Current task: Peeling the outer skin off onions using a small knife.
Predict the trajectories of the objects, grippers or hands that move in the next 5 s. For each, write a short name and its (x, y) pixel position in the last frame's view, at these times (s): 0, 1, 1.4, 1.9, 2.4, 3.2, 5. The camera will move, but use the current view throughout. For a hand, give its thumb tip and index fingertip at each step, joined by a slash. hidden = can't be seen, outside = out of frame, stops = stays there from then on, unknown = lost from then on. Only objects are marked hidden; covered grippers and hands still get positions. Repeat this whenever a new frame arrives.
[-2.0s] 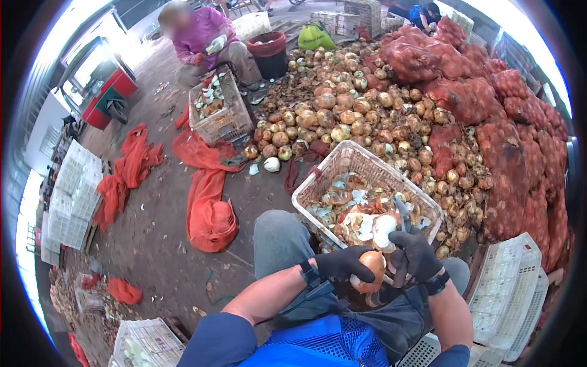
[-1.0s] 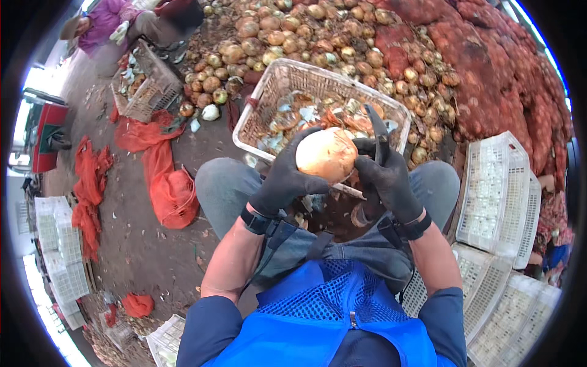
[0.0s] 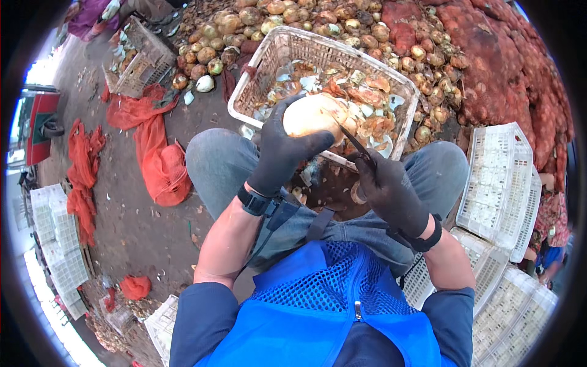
yellow onion with white flesh: (315, 119) (306, 111) (300, 103) (303, 105) (304, 115) (321, 122) (306, 113)
small knife: (355, 142) (348, 128) (337, 108) (337, 108) (350, 95) (355, 82) (363, 155)
left hand: (330, 137)/(308, 101) (324, 126)/(297, 92) (322, 110)/(290, 92) (319, 112)/(297, 98) (323, 127)/(290, 97) (335, 145)/(312, 101) (316, 127)/(300, 94)
right hand: (358, 166)/(357, 162) (363, 147)/(356, 119) (342, 132)/(338, 100) (342, 124)/(339, 102) (340, 121)/(347, 94) (349, 103)/(355, 105) (366, 173)/(363, 164)

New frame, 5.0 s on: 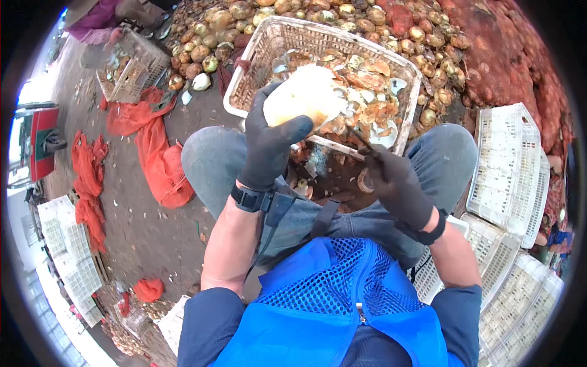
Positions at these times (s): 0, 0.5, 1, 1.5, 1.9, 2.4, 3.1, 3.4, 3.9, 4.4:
yellow onion with white flesh: (298, 103) (305, 110) (300, 104) (292, 98) (289, 103) (292, 97) (312, 107) (320, 112) (318, 113) (318, 118)
small knife: (364, 142) (352, 123) (342, 107) (326, 95) (351, 91) (368, 99) (371, 81) (373, 85) (366, 125) (361, 118)
left hand: (308, 117)/(291, 84) (328, 137)/(293, 86) (327, 125)/(281, 86) (320, 116)/(267, 80) (316, 118)/(270, 84) (270, 99)/(291, 81) (288, 110)/(309, 87) (317, 126)/(318, 100) (325, 135)/(309, 93) (328, 144)/(308, 95)
right hand: (368, 162)/(364, 152) (368, 144)/(360, 128) (362, 127)/(354, 100) (336, 111)/(330, 100) (346, 101)/(344, 107) (366, 106)/(366, 108) (362, 102)/(354, 115) (363, 102)/(352, 112) (378, 141)/(376, 130) (377, 138)/(375, 124)

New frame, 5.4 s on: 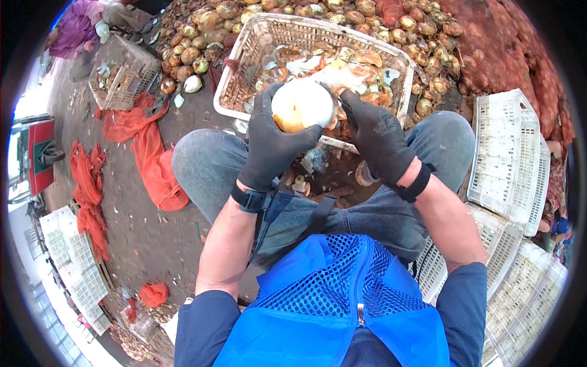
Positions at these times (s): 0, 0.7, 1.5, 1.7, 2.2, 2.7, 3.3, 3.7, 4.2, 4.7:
yellow onion with white flesh: (303, 106) (300, 102) (297, 100) (297, 99) (301, 104) (302, 109) (306, 116) (307, 118) (309, 122) (300, 108)
small knife: (336, 95) (360, 91) (334, 98) (332, 94) (364, 89) (355, 111) (358, 112) (351, 106) (344, 106) (353, 89)
left hand: (317, 127)/(285, 86) (304, 121)/(288, 86) (297, 115)/(286, 87) (291, 112)/(293, 85) (298, 128)/(290, 82) (306, 139)/(287, 81) (310, 152)/(288, 80) (315, 155)/(289, 82) (309, 153)/(290, 86) (293, 134)/(289, 76)
right hand: (350, 117)/(344, 98) (355, 108)/(349, 107) (335, 118)/(332, 107) (338, 110)/(338, 103) (360, 107)/(352, 104) (365, 128)/(356, 108) (374, 130)/(365, 104) (365, 126)/(352, 101) (343, 124)/(338, 124) (351, 109)/(358, 128)

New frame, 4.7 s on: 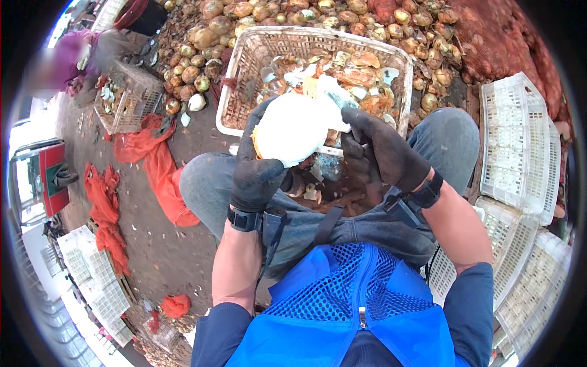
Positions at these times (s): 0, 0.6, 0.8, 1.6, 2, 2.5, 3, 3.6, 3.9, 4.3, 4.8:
yellow onion with white flesh: (291, 129) (302, 127) (308, 130) (292, 122) (294, 123) (290, 123) (298, 126) (286, 126) (285, 125) (295, 122) (332, 118)
small knife: (344, 101) (357, 89) (362, 98) (367, 100) (328, 123) (319, 110) (333, 107) (319, 126) (328, 119) (350, 101) (370, 96)
left hand: (284, 158)/(277, 97) (287, 149)/(297, 110) (305, 149)/(301, 117) (309, 136)/(268, 101) (316, 140)/(271, 98) (313, 138)/(267, 98) (315, 144)/(272, 93) (294, 127)/(270, 100) (290, 128)/(270, 101) (314, 135)/(270, 97) (302, 135)/(290, 105)
right hand: (344, 122)/(354, 141) (350, 113)/(358, 134) (353, 121)/(361, 138) (365, 108)/(369, 105) (353, 140)/(344, 124) (332, 130)/(331, 126) (329, 118)/(326, 127) (338, 144)/(332, 126) (341, 136)/(336, 124) (331, 131)/(331, 113) (366, 112)/(346, 119)

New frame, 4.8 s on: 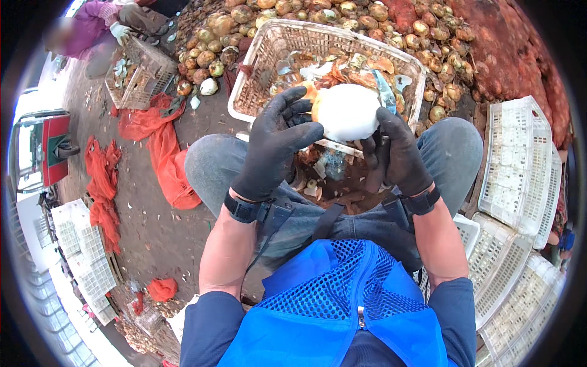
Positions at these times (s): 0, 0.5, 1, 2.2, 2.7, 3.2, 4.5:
yellow onion with white flesh: (347, 112) (361, 126) (360, 126) (389, 110) (501, 130) (512, 276) hidden
left hand: (318, 123)/(308, 95) (337, 144)/(329, 109) (337, 135)/(329, 117) (308, 114)/(307, 93) (311, 105)/(322, 97) (327, 101)/(336, 100) (335, 87)/(335, 93)
right hand: (380, 110)/(360, 115) (397, 112)/(366, 113) (399, 111)/(363, 110) (418, 102)/(381, 97) (520, 147)/(503, 117) (513, 285)/(510, 273) (456, 95)/(456, 94)

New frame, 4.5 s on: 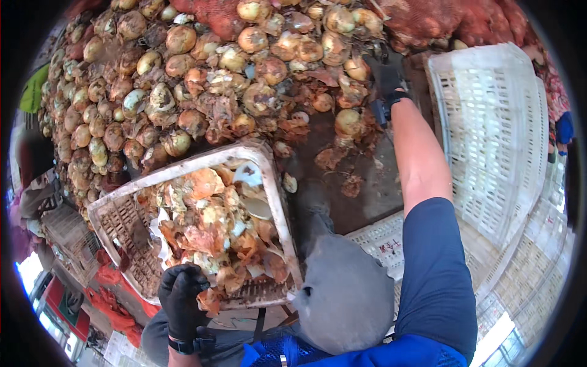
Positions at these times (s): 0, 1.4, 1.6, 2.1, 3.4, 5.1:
small knife: hidden hidden (565, 205) outside (183, 366) outside
large brown-skinned onion: hidden (403, 105) (374, 293) outside outside outside
left hand: (180, 273)/(187, 268) (191, 276)/(187, 258) (184, 324)/(188, 268) outside outside outside/(159, 359)
right hand: (367, 63)/(366, 58) (420, 105)/(399, 91) (389, 353)/(469, 107) outside outside/(163, 366) outside/(172, 360)

